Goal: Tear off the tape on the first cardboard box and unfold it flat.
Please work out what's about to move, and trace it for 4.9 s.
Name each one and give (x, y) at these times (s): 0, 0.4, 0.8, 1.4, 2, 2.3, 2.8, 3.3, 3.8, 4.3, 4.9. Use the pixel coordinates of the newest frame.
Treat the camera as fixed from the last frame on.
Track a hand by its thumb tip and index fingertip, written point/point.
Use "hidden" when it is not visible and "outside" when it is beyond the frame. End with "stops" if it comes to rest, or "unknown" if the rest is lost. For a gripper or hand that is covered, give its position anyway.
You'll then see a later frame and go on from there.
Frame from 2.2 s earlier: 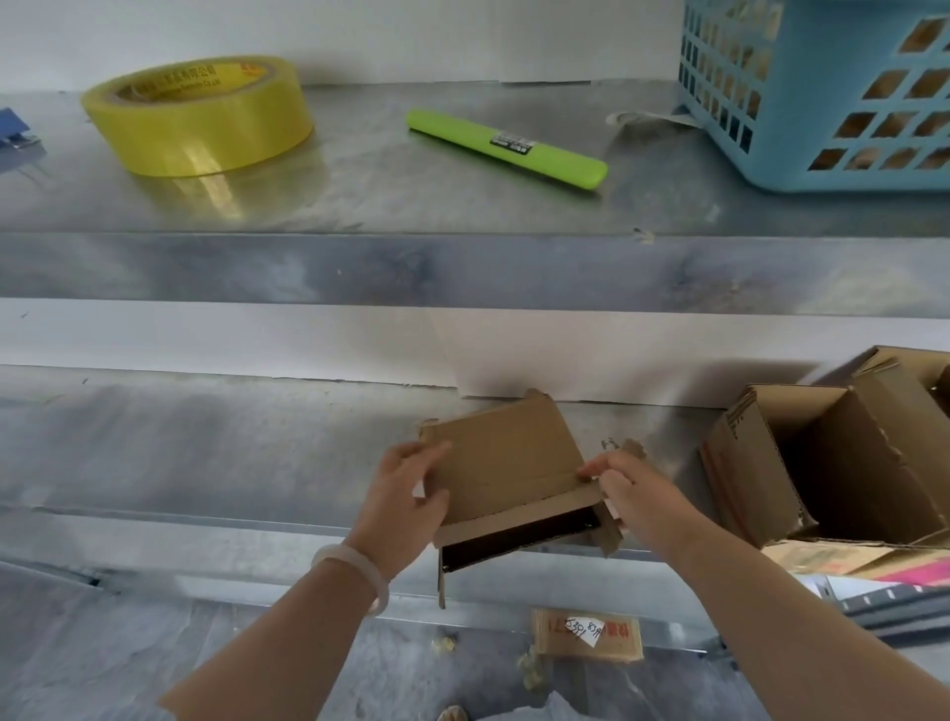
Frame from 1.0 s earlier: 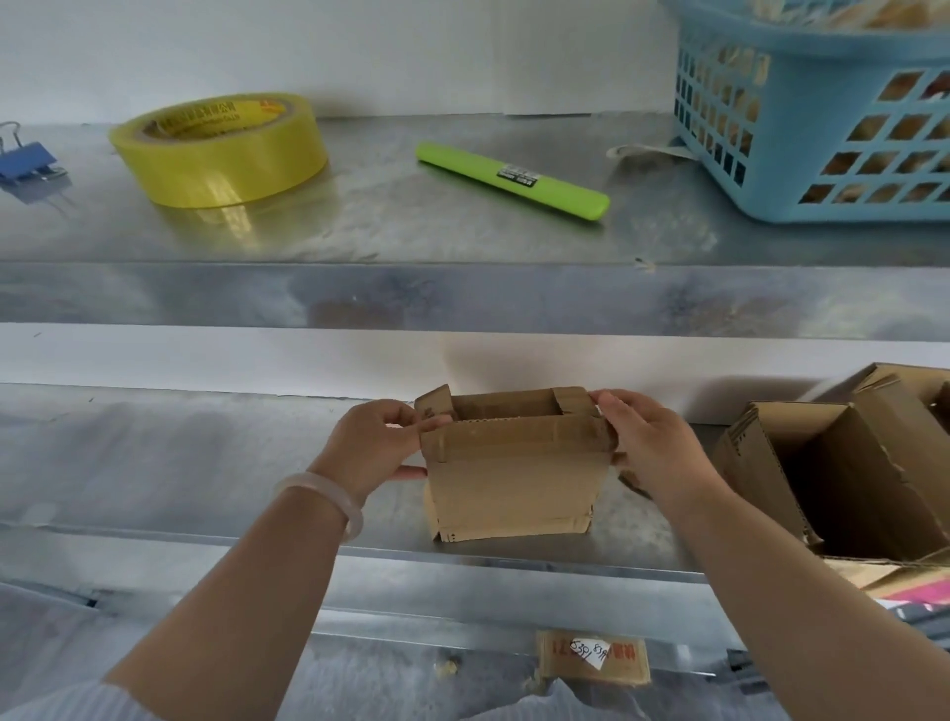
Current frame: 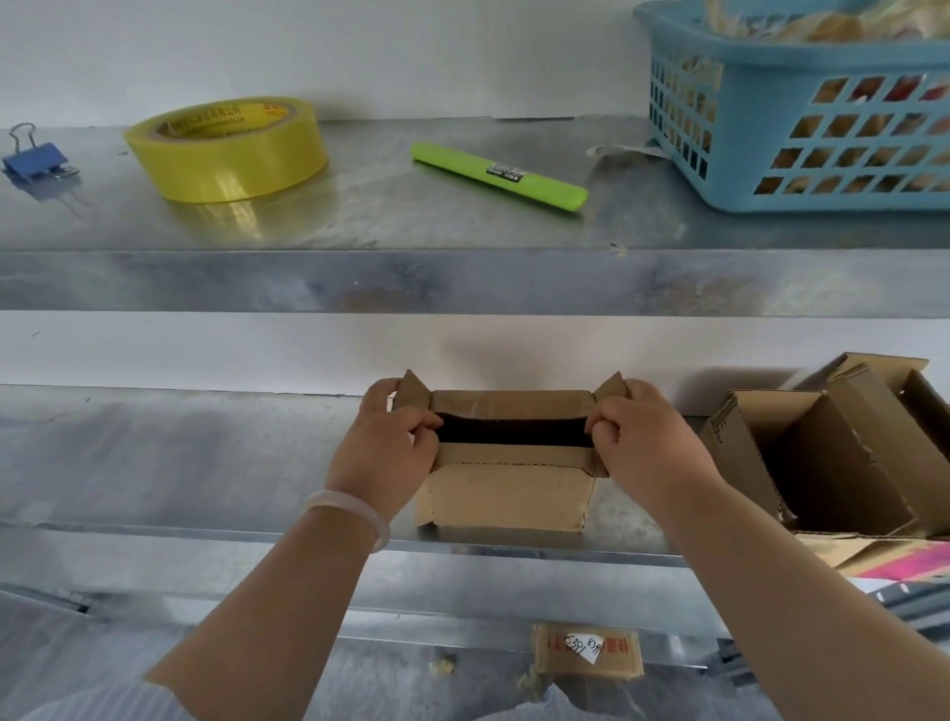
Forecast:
plain brown cardboard box: (511, 464) (511, 477) (509, 472) (489, 484) (478, 515) (475, 516) (474, 513) (475, 486) (474, 486) (495, 481) (492, 481)
left hand: (419, 422)/(442, 421) (447, 435)/(430, 384) (444, 418)/(395, 361) (426, 457)/(391, 436) (459, 534)/(461, 493) (472, 524)/(462, 468) (472, 519)/(462, 457) (454, 503)/(446, 441) (419, 547)/(420, 448) (466, 486)/(449, 440) (479, 462)/(457, 426)
right hand: (603, 409)/(587, 424) (569, 441)/(592, 382) (549, 487)/(581, 424) (531, 472)/(579, 412) (471, 526)/(492, 492) (468, 524)/(498, 491) (470, 520)/(505, 444) (500, 522)/(525, 451) (518, 551)/(542, 455) (469, 489)/(492, 448) (495, 466)/(514, 420)

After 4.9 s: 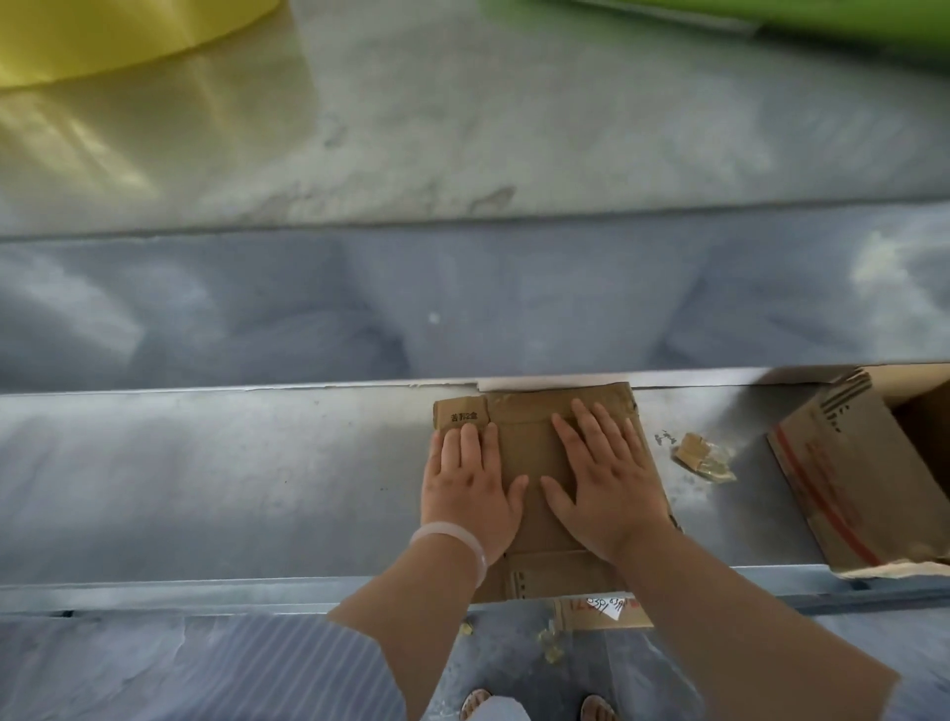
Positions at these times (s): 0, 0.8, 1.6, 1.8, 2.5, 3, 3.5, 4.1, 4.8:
plain brown cardboard box: (540, 489) (551, 502) (546, 510) (539, 519) (280, 689) outside outside outside outside
left hand: (524, 470)/(487, 419) (544, 535)/(524, 467) (507, 536)/(475, 474) (492, 539)/(471, 473) (203, 714)/(166, 648) outside outside outside outside
right hand: (545, 472)/(558, 408) (559, 519)/(579, 446) (595, 541)/(632, 462) (586, 544)/(625, 469) (399, 642)/(408, 511) outside outside outside outside

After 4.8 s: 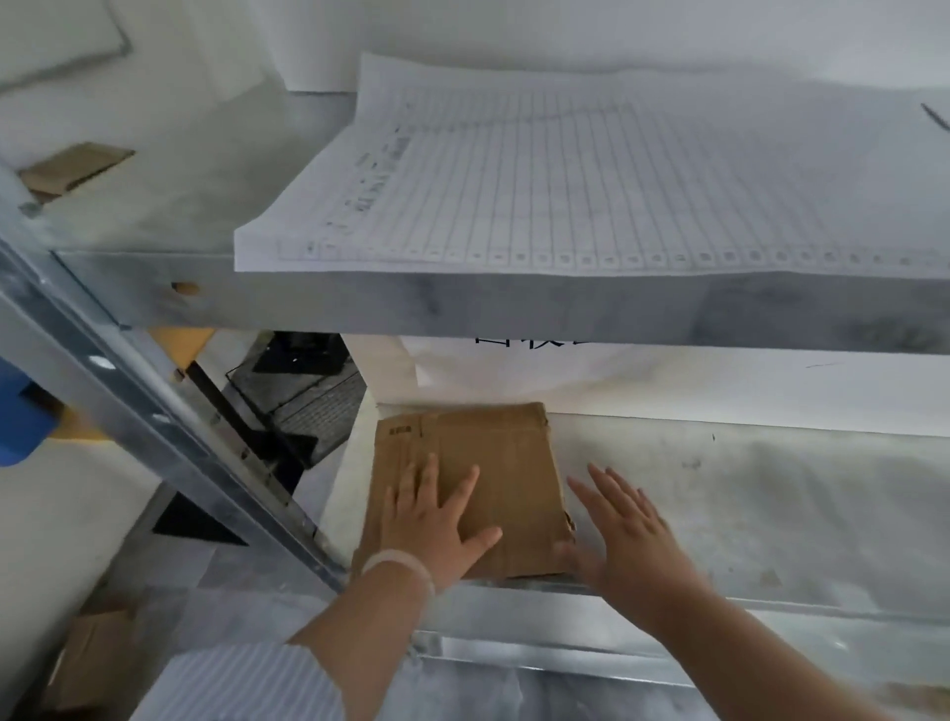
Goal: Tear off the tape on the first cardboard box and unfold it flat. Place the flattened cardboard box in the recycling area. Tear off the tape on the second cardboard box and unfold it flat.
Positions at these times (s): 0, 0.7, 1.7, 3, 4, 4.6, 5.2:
left hand: (496, 527)/(475, 463) (544, 501)/(524, 435) outside outside outside outside outside
right hand: (553, 543)/(571, 464) (678, 573)/(685, 483) unknown

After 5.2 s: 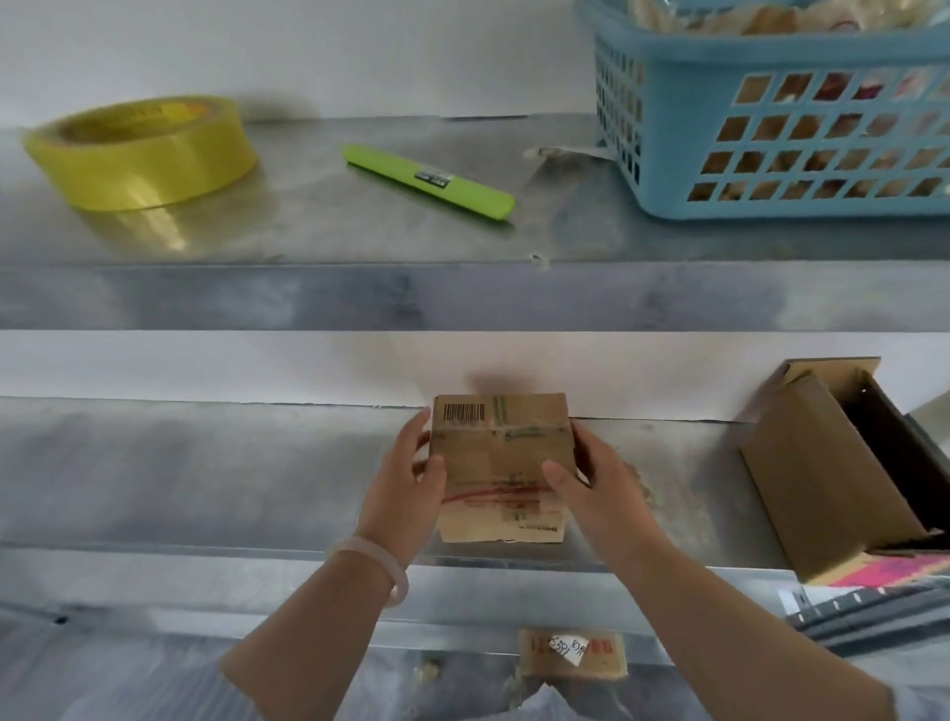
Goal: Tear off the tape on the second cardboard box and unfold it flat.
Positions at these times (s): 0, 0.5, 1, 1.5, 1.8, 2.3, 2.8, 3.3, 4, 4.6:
cardboard box with red stripe: (502, 464) (507, 463) (539, 443) (509, 452) (500, 456) (481, 458) (470, 459) (472, 458) (485, 460) (482, 462)
strip of packing tape: hidden hidden hidden hidden (474, 435) (474, 435) (474, 435) (474, 435) (486, 430) (498, 426)
left hand: (439, 454)/(446, 412) (520, 456)/(514, 413) (492, 432)/(499, 384) (461, 443)/(475, 400) (447, 443)/(452, 415) (433, 433)/(442, 426) (426, 425)/(424, 435) (426, 432)/(432, 426) (494, 440)/(498, 424) (488, 422)/(488, 430)
right hand: (545, 464)/(556, 416) (559, 471)/(538, 472) (539, 464)/(541, 413) (510, 485)/(531, 403) (509, 495)/(521, 413) (499, 494)/(501, 422) (490, 497)/(492, 427) (498, 496)/(506, 424) (521, 450)/(530, 423) (493, 467)/(510, 405)

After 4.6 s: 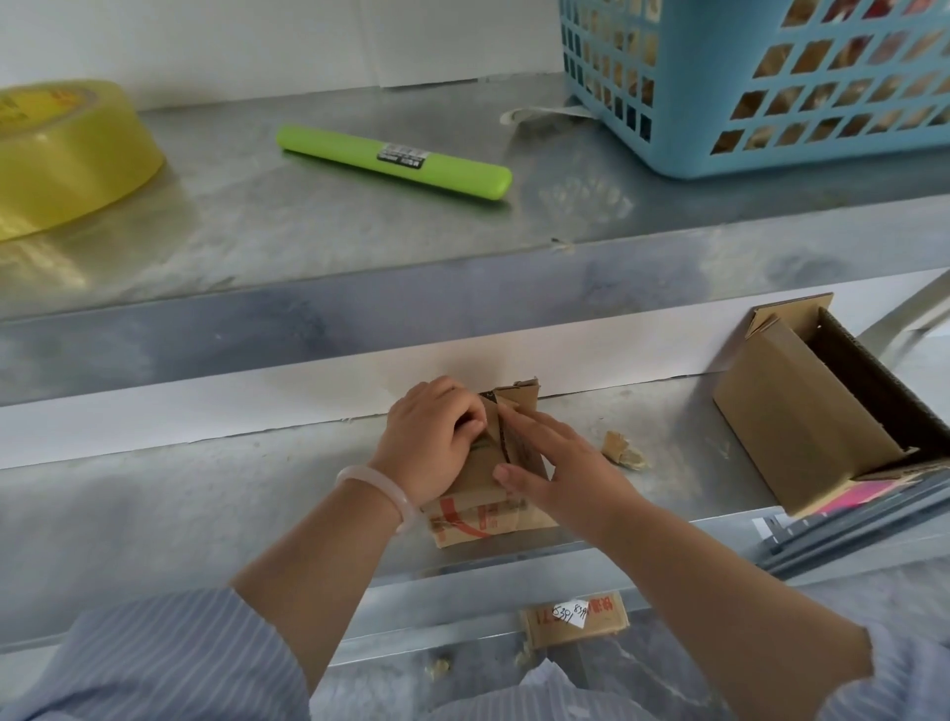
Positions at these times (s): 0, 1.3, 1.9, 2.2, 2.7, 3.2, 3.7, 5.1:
cardboard box with red stripe: (487, 467) (481, 462) (478, 467) (472, 467) (481, 462) (519, 464) (509, 467) (496, 505)
strip of packing tape: (487, 421) (412, 425) (410, 427) (415, 410) (452, 402) (496, 403) (536, 434) (505, 451)
left hand: (476, 418)/(478, 427) (393, 411)/(396, 412) (418, 434)/(421, 421) (418, 417)/(422, 406) (434, 400)/(445, 390) (469, 395)/(472, 393) (515, 428)/(515, 416) (480, 443)/(494, 437)
right hand: (492, 466)/(498, 397) (442, 493)/(447, 414) (443, 505)/(449, 400) (438, 508)/(442, 387) (473, 479)/(506, 371) (527, 461)/(534, 390) (585, 466)/(571, 423) (546, 459)/(534, 440)

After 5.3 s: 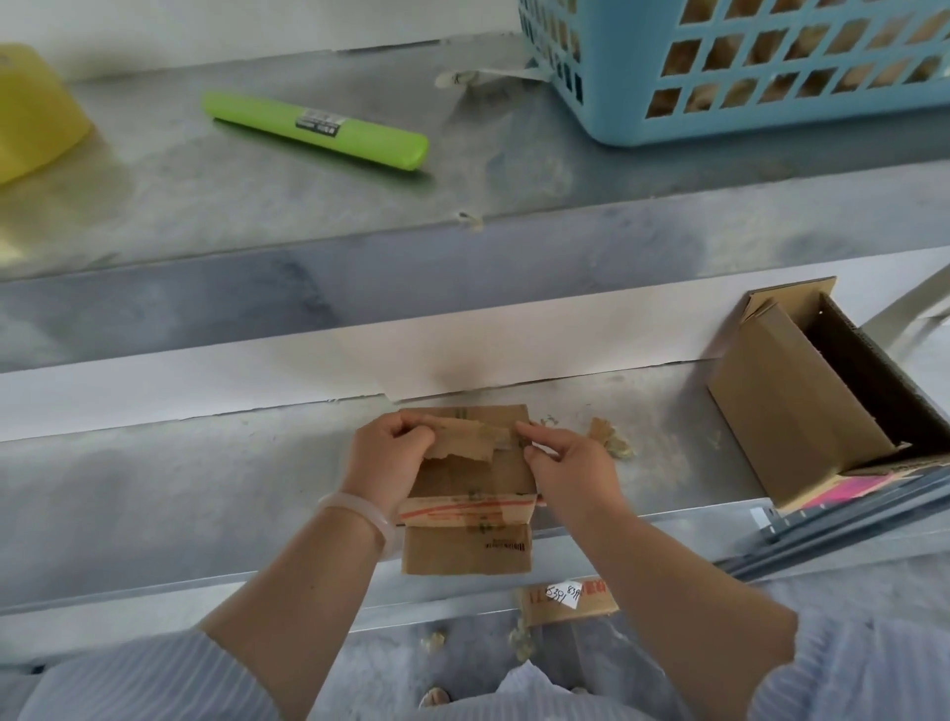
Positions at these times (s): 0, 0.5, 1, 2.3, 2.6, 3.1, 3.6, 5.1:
cardboard box with red stripe: (468, 488) (462, 489) (459, 490) (462, 491) (460, 492) (459, 493) (472, 473) (503, 459)
strip of packing tape: (462, 439) (441, 434) (412, 444) (479, 457) (471, 453) (466, 453) (475, 414) hidden
left hand: (430, 428)/(446, 422) (400, 421)/(414, 422) (371, 445)/(381, 438) (469, 431)/(451, 450) (447, 436)/(440, 450) (439, 432)/(443, 429) (455, 474)/(463, 419) (498, 447)/(486, 405)
right hand: (526, 442)/(510, 420) (509, 455)/(505, 412) (506, 463)/(494, 416) (501, 467)/(487, 418) (500, 465)/(487, 416) (490, 476)/(488, 416) (500, 468)/(510, 391) (516, 461)/(500, 442)

